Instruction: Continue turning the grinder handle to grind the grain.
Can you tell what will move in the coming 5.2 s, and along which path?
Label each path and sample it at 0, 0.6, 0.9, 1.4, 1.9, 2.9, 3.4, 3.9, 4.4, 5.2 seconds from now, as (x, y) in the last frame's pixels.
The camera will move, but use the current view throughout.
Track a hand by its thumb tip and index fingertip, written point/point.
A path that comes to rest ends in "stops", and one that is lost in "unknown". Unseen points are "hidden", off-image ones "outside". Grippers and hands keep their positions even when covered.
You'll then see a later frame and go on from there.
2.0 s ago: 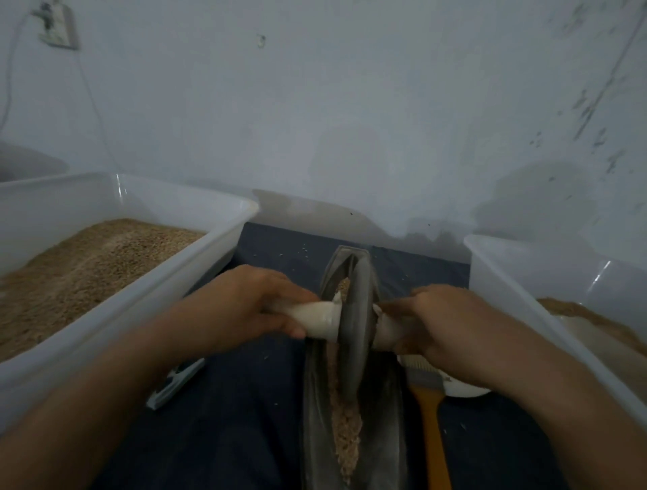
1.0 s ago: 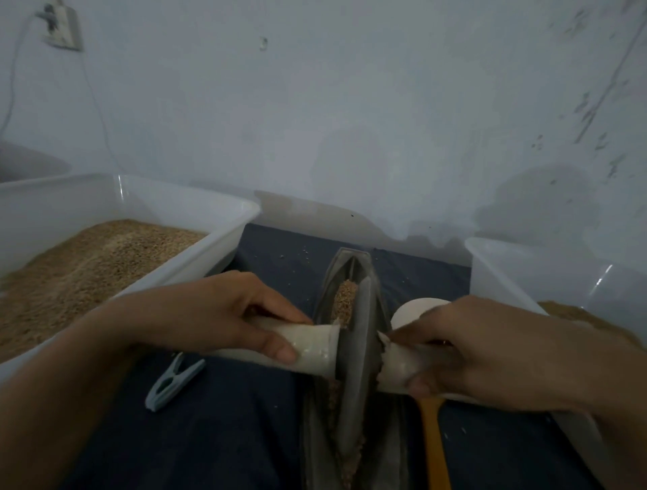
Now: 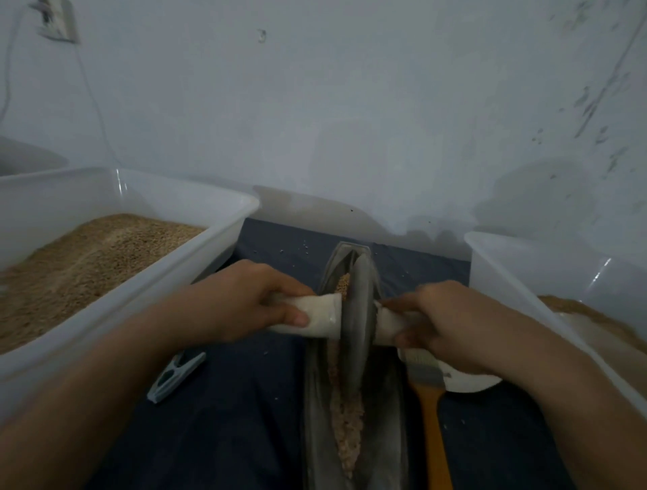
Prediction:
metal grinding wheel with white handles: (358, 320) (359, 351) (357, 307) (360, 345) (356, 294) (354, 297) (360, 325) (359, 329) (354, 293) (357, 298)
left hand: (310, 317)/(330, 302) (300, 348)/(333, 328) (312, 301)/(326, 282) (303, 351)/(330, 324) (315, 287)/(320, 266) (314, 297)/(325, 264) (312, 324)/(326, 303) (311, 333)/(333, 306) (311, 294)/(319, 267) (315, 295)/(327, 263)
right hand: (390, 325)/(359, 283) (390, 375)/(372, 341) (389, 311)/(362, 271) (386, 369)/(365, 330) (394, 297)/(366, 256) (388, 298)/(363, 262) (389, 335)/(366, 305) (388, 337)/(367, 313) (392, 293)/(365, 253) (388, 302)/(366, 265)

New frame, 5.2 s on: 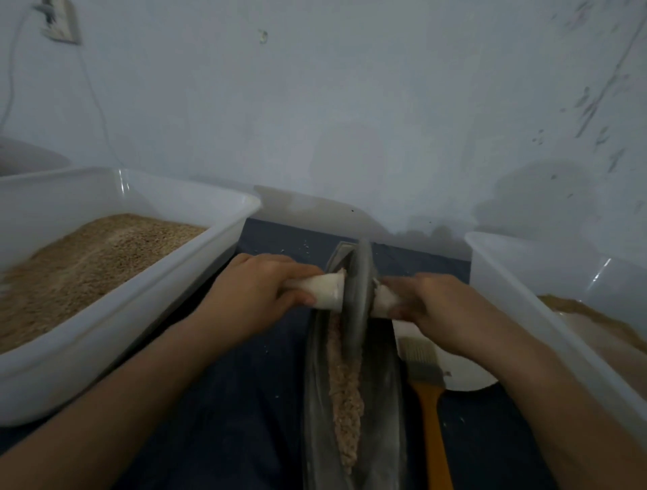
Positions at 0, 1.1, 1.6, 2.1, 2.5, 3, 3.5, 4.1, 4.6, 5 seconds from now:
metal grinding wheel with white handles: (358, 297) (357, 311) (359, 309) (363, 353) (357, 300) (363, 354) (356, 302) (357, 295) (362, 355) (357, 289)
left hand: (316, 294)/(328, 263) (311, 316)/(331, 286) (314, 305)/(331, 279) (301, 351)/(337, 319) (314, 296)/(326, 268) (305, 349)/(333, 327) (310, 304)/(325, 272) (312, 293)/(322, 265) (299, 355)/(331, 327) (312, 292)/(320, 262)
right hand: (389, 301)/(366, 265) (384, 318)/(360, 283) (391, 313)/(362, 275) (394, 373)/(370, 333) (397, 301)/(363, 261) (391, 375)/(366, 333) (389, 306)/(362, 272) (401, 300)/(367, 263) (396, 378)/(383, 343) (402, 297)/(372, 253)

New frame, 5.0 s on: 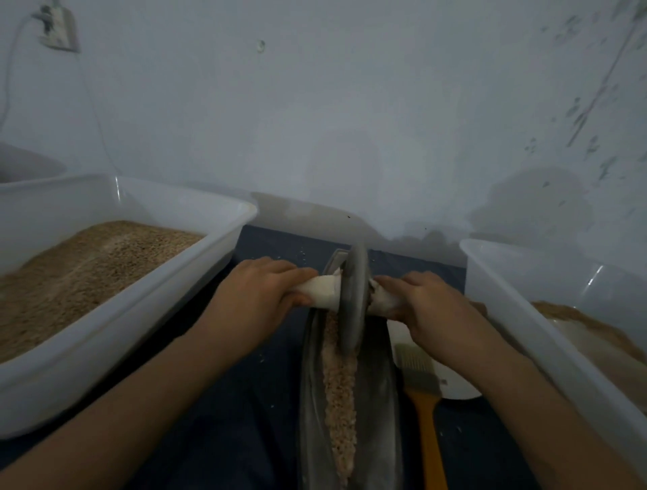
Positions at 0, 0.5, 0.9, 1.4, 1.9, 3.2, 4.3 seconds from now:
metal grinding wheel with white handles: (354, 297) (351, 351) (354, 307) (354, 336) (360, 355) (350, 299) (356, 345)
left hand: (309, 300)/(317, 270) (301, 353)/(321, 337) (308, 308)/(320, 278) (305, 335)/(326, 320) (306, 356)/(334, 326) (305, 302)/(317, 272) (305, 350)/(332, 324)
right hand: (399, 304)/(368, 261) (384, 358)/(367, 334) (389, 308)/(359, 273) (389, 337)/(366, 313) (390, 359)/(376, 338) (396, 301)/(363, 260) (385, 355)/(367, 336)

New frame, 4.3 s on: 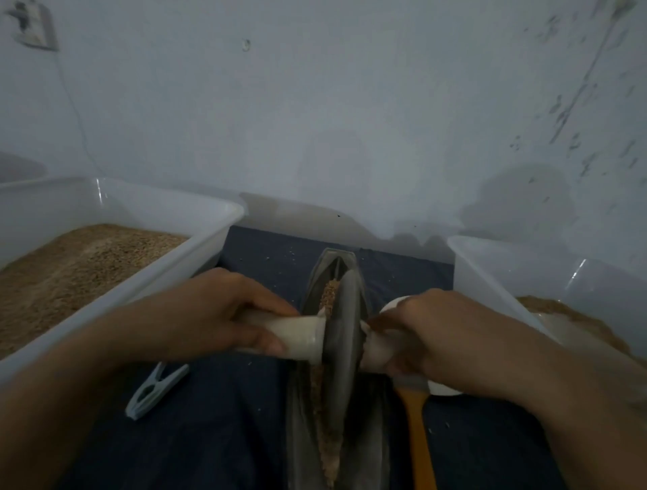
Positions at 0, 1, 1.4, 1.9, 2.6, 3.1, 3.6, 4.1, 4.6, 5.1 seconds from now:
metal grinding wheel with white handles: (343, 346) (347, 362) (339, 304) (347, 344) (342, 362) (340, 328) (343, 312) (343, 369) (342, 308) (344, 331)
left hand: (291, 352)/(318, 324) (293, 358)/(320, 334) (292, 309)/(304, 276) (299, 338)/(323, 319) (280, 360)/(310, 347) (290, 335)/(312, 311) (298, 310)/(315, 277) (278, 367)/(318, 337) (297, 312)/(317, 276) (296, 337)/(325, 310)
right hand: (373, 354)/(355, 336) (379, 375)/(368, 352) (376, 303)/(344, 267) (376, 350)/(352, 320) (370, 371)/(353, 346) (374, 328)/(343, 308) (373, 314)/(348, 276) (373, 384)/(350, 343) (377, 307)/(344, 272) (379, 329)/(352, 306)

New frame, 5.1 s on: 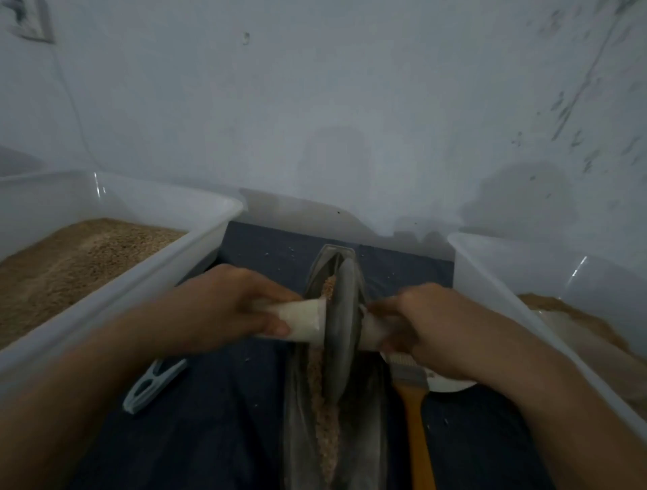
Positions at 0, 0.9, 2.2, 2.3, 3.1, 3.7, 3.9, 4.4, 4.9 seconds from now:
metal grinding wheel with white handles: (342, 326) (340, 306) (340, 363) (340, 359) (344, 365) (342, 332) (344, 361) (336, 305) (340, 324)
left hand: (294, 332)/(323, 305) (295, 305)/(315, 269) (276, 363)/(317, 328) (277, 361)/(317, 331) (280, 364)/(318, 330) (289, 339)/(319, 306) (280, 360)/(321, 323) (288, 312)/(309, 275) (294, 329)/(322, 302)
right hand: (378, 325)/(350, 301) (374, 304)/(343, 267) unknown

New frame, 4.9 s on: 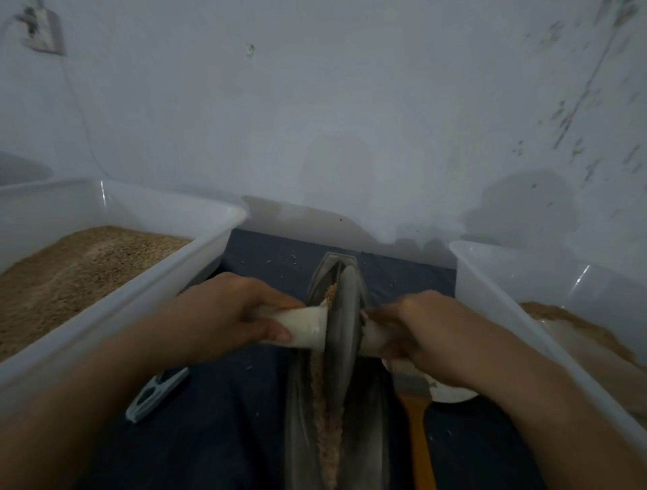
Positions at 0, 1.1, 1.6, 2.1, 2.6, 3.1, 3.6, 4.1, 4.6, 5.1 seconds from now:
metal grinding wheel with white handles: (343, 333) (341, 319) (344, 326) (345, 365) (338, 300) (351, 358) (344, 330) (341, 311) (343, 370) (342, 319)
left hand: (297, 338)/(324, 311) (294, 325)/(316, 289) (301, 330)/(322, 298) (284, 368)/(319, 329) (292, 307)/(305, 274) (295, 357)/(327, 323) (293, 324)/(309, 308) (291, 305)/(300, 275) (277, 376)/(305, 347) (295, 322)/(318, 277)
right hand: (379, 332)/(350, 301) (373, 319)/(347, 294) (378, 324)/(346, 290) (375, 384)/(360, 348) (383, 302)/(350, 259) (383, 361)/(371, 346) (376, 335)/(358, 313) (378, 315)/(353, 283) (373, 391)/(364, 355) (369, 322)/(354, 295)

